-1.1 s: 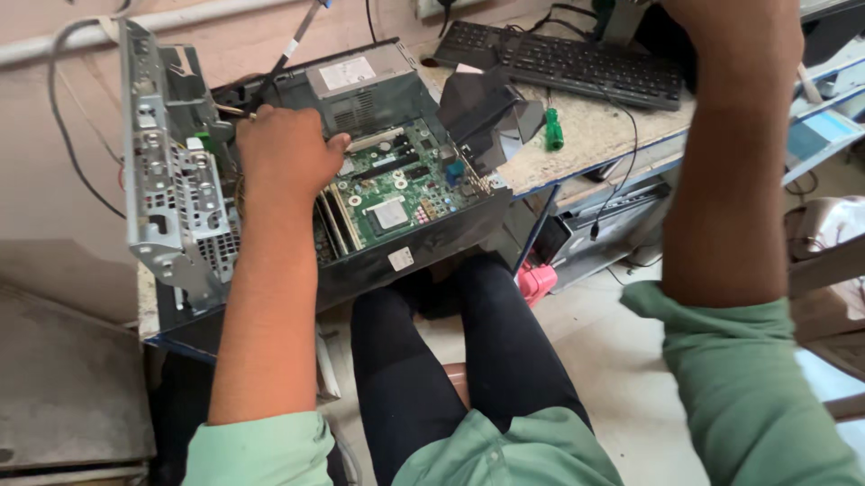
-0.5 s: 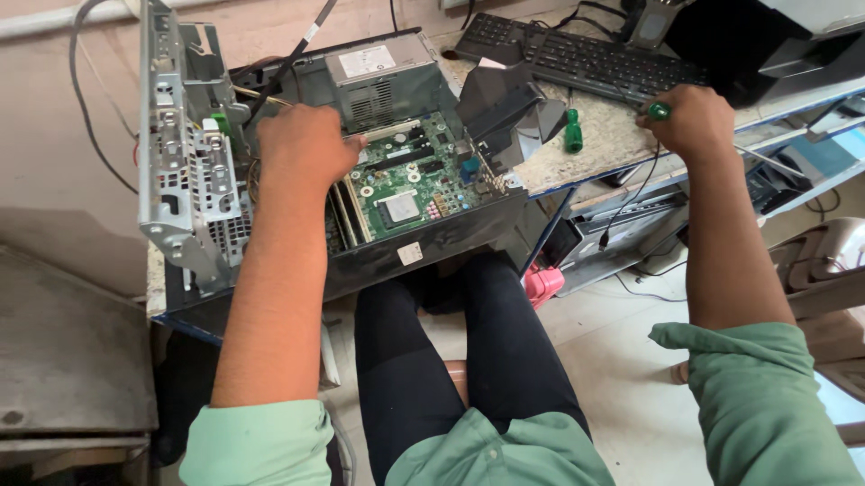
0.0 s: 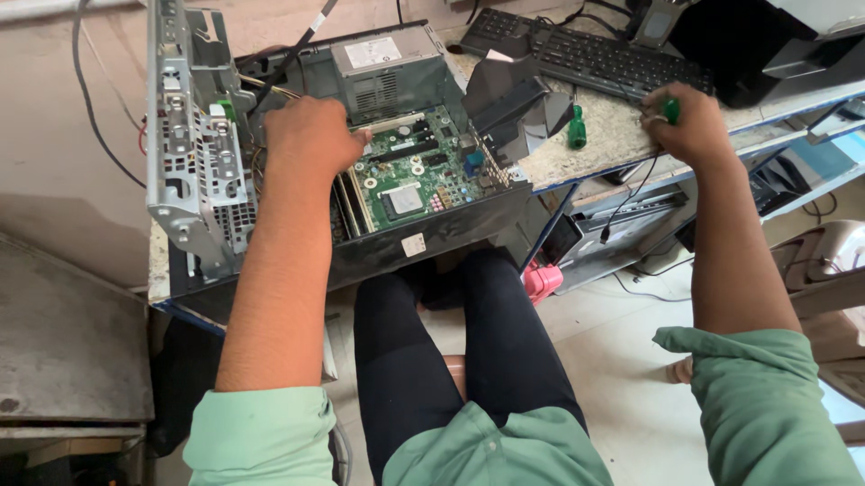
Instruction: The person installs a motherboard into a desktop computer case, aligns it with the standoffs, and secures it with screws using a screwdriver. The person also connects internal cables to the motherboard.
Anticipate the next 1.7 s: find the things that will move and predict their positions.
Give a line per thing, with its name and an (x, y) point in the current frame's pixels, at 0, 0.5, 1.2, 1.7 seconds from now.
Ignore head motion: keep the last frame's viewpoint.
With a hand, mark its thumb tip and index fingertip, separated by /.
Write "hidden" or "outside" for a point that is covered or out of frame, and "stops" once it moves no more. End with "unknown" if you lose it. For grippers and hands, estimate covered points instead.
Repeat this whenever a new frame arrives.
long green-handled screwdriver: (672, 112) (665, 118) (416, 57) (433, 61)
left hand: (368, 140)/(335, 133) (341, 126)/(322, 122) (310, 108)/(308, 93) (346, 118)/(336, 94)
right hand: (647, 121)/(648, 105) (660, 117)/(648, 108) (331, 78)/(330, 56) (343, 98)/(347, 74)

